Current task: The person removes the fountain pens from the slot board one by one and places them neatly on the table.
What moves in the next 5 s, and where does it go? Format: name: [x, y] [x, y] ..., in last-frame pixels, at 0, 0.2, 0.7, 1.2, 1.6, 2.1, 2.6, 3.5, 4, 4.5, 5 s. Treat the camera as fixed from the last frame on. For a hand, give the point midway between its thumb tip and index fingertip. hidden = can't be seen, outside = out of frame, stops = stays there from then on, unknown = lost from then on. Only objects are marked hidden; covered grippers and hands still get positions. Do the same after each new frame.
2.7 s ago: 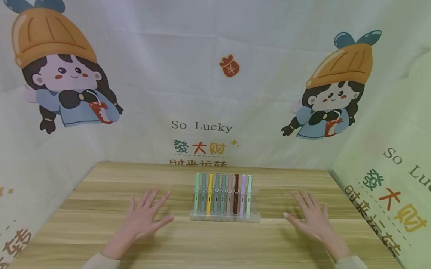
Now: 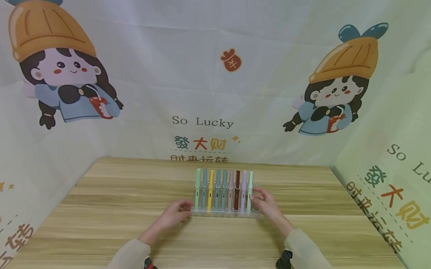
pale mint fountain pen: [250, 192] [250, 192] [251, 191] [257, 186] [268, 190] [269, 198] [268, 205] stops
right hand: [244, 189] [244, 189] [245, 187] [251, 182] [260, 186] [262, 191] [260, 197] [261, 197] [256, 191] [246, 187] [240, 186]

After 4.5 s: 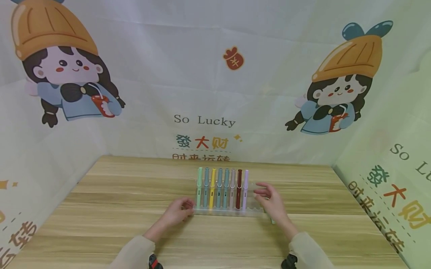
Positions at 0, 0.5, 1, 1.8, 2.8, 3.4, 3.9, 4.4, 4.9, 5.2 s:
lavender fountain pen: [246, 191] [246, 191] [245, 190] [248, 187] [263, 190] [274, 194] [277, 199] [277, 203] stops
right hand: [248, 186] [241, 185] [240, 184] [242, 180] [256, 183] [265, 185] [268, 189] [267, 194] stops

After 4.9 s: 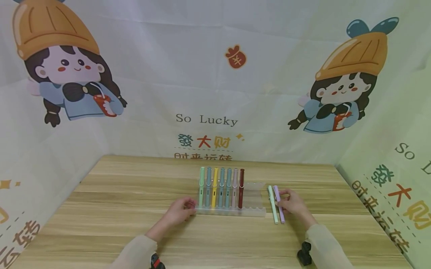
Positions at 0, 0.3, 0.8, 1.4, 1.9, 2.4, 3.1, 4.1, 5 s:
dark red fountain pen: [241, 188] [241, 188] [241, 188] [241, 188] [241, 188] [241, 188] [241, 188] [247, 184] [265, 187]
right hand: [269, 195] [269, 195] [267, 190] [256, 185] [244, 183] [240, 183] [236, 183] [241, 178] [258, 178]

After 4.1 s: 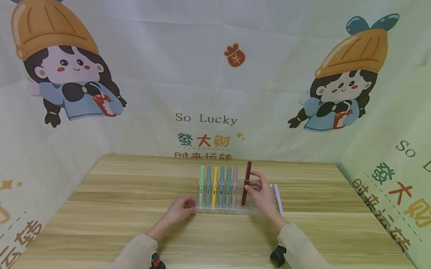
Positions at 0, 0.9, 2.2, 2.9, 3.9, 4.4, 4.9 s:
dark red fountain pen: [246, 183] [265, 185] [286, 200] [286, 203] stops
right hand: [241, 176] [257, 177] [276, 189] [275, 193] [269, 185] [255, 185] [243, 186]

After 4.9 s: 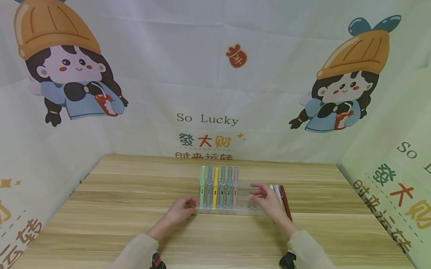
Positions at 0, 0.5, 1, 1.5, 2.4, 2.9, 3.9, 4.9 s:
dusty pink fountain pen: [236, 188] [236, 188] [236, 188] [235, 188] [241, 183] [251, 186] [277, 194] [293, 202]
right hand: [244, 187] [235, 184] [232, 182] [230, 182] [235, 176] [244, 178] [267, 185] [282, 192]

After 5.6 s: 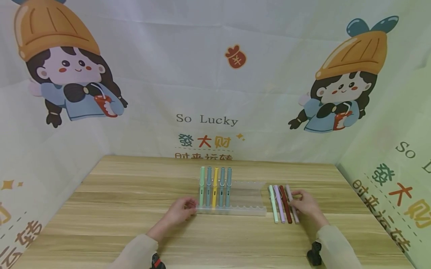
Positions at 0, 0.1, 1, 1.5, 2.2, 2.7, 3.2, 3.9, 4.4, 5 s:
right hand: [281, 195] [280, 195] [271, 189] [257, 187] [241, 186] [231, 185] [227, 182] [223, 182] [224, 181] [227, 177]

